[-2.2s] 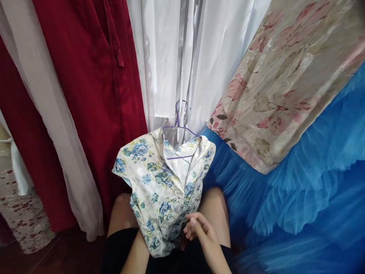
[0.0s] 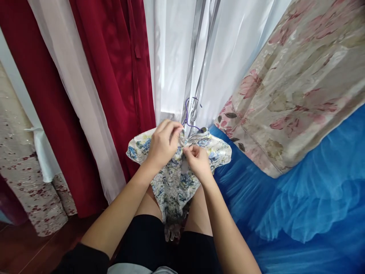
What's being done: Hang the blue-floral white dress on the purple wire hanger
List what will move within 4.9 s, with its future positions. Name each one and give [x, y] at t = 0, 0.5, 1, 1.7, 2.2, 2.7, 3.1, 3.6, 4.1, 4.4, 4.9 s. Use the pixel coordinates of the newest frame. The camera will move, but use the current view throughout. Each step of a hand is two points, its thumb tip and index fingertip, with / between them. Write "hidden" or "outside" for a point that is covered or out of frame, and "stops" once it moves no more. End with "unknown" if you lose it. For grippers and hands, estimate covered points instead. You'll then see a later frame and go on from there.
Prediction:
blue-floral white dress: [177, 177] [180, 186] [187, 209] [196, 180] [183, 183] [178, 171] [182, 168] [182, 166] [122, 214] [127, 221] [149, 229]
purple wire hanger: [188, 131] [188, 131] [188, 131] [188, 131] [188, 131] [188, 131] [188, 131] [172, 118] [131, 162] [139, 169] [152, 173]
left hand: [180, 127]/[182, 128] [147, 163]/[146, 166] [192, 182]/[195, 181] [172, 187]/[176, 190] [151, 178]/[151, 179] [148, 129]/[148, 127] [159, 124]/[156, 129] [165, 120]/[165, 119] [161, 116]/[165, 136] [169, 125]/[170, 147] [176, 126]/[176, 145]
right hand: [184, 148]/[188, 157] [189, 174]/[186, 180] [201, 191]/[184, 194] [223, 144]/[220, 143] [204, 141]/[200, 136] [204, 142]/[200, 137] unknown

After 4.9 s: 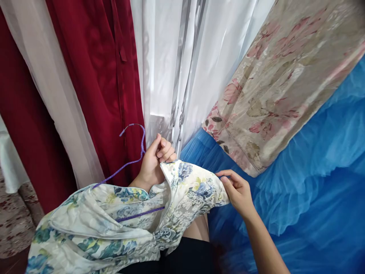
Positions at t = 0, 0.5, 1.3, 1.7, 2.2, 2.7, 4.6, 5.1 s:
blue-floral white dress: [131, 236] [177, 198] [165, 189] [163, 184] [173, 182] [171, 174] [182, 179] [188, 225]
purple wire hanger: [136, 177] [193, 143] [183, 137] stops
right hand: [219, 177]/[215, 176] [246, 167]/[238, 164] [217, 194]/[222, 194] [179, 185]/[180, 196] [173, 200]/[178, 212] [184, 153]/[184, 161] [184, 193]/[186, 192] [186, 222]/[182, 219]

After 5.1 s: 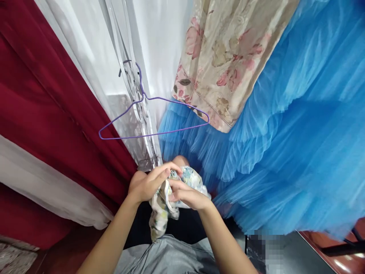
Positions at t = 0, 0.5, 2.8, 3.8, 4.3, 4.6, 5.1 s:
blue-floral white dress: [171, 199] [171, 207] [146, 166] hidden hidden hidden [131, 174]
purple wire hanger: [149, 116] [149, 116] [149, 116] hidden hidden [135, 120] [135, 120]
left hand: [171, 171]/[181, 175] [150, 216]/[143, 209] [118, 112]/[122, 118] unknown
right hand: [168, 198]/[165, 196] [187, 206]/[187, 201] [189, 109]/[180, 123] [200, 193]/[182, 197] [175, 194]/[165, 199] unknown

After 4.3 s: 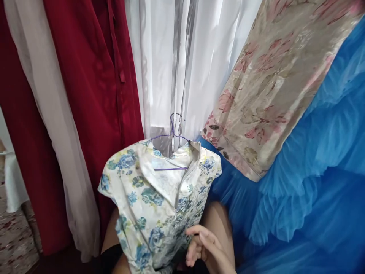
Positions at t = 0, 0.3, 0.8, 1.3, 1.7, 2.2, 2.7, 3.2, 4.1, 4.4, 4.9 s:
blue-floral white dress: hidden hidden [160, 198] [159, 197] [157, 195] [161, 197] [164, 194] [167, 194] [167, 191] [169, 194] [162, 189]

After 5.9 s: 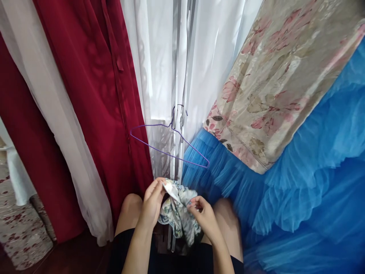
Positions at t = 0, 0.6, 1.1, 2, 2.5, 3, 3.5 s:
blue-floral white dress: [180, 209] [199, 242] [188, 192] [175, 191] [185, 189] [167, 184] [172, 171]
left hand: [163, 182]/[166, 184] [187, 252]/[188, 246] [174, 204]/[168, 212] [159, 201]/[162, 201] [150, 203]/[154, 206] [134, 159]/[134, 153] [139, 130]/[142, 126]
right hand: [188, 206]/[190, 204] [210, 235]/[222, 239] [205, 147]/[204, 147] [186, 147]/[185, 149] [195, 144]/[195, 147] [194, 147]/[189, 146] [196, 145]/[191, 145]

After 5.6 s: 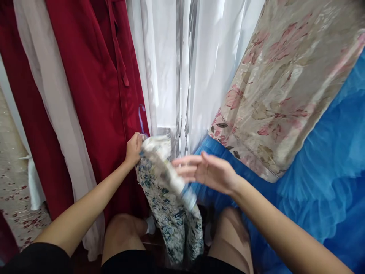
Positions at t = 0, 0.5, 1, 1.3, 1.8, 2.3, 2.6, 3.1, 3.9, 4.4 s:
blue-floral white dress: [170, 194] [111, 231] [185, 191] [179, 197] [179, 199] [177, 197] [187, 195] [187, 190] [185, 190] [188, 192]
purple wire hanger: [144, 135] [123, 186] [194, 143] [176, 151] [183, 151] stops
left hand: [142, 135]/[144, 142] [172, 165]/[182, 174] [143, 172]/[159, 168] [160, 196]/[155, 185] [169, 228]/[166, 211] [166, 223]/[157, 206] [186, 229]/[186, 221] [193, 220]/[193, 225] [182, 203]/[184, 202] [184, 153]/[185, 155]
right hand: [200, 153]/[175, 165] [194, 186]/[185, 195] [233, 159]/[228, 160] [222, 158]/[216, 162] [198, 212]/[190, 224] [191, 212]/[196, 232] [189, 218]/[195, 239] [199, 205]/[196, 218] [197, 155]/[195, 164] [189, 169]/[190, 177]

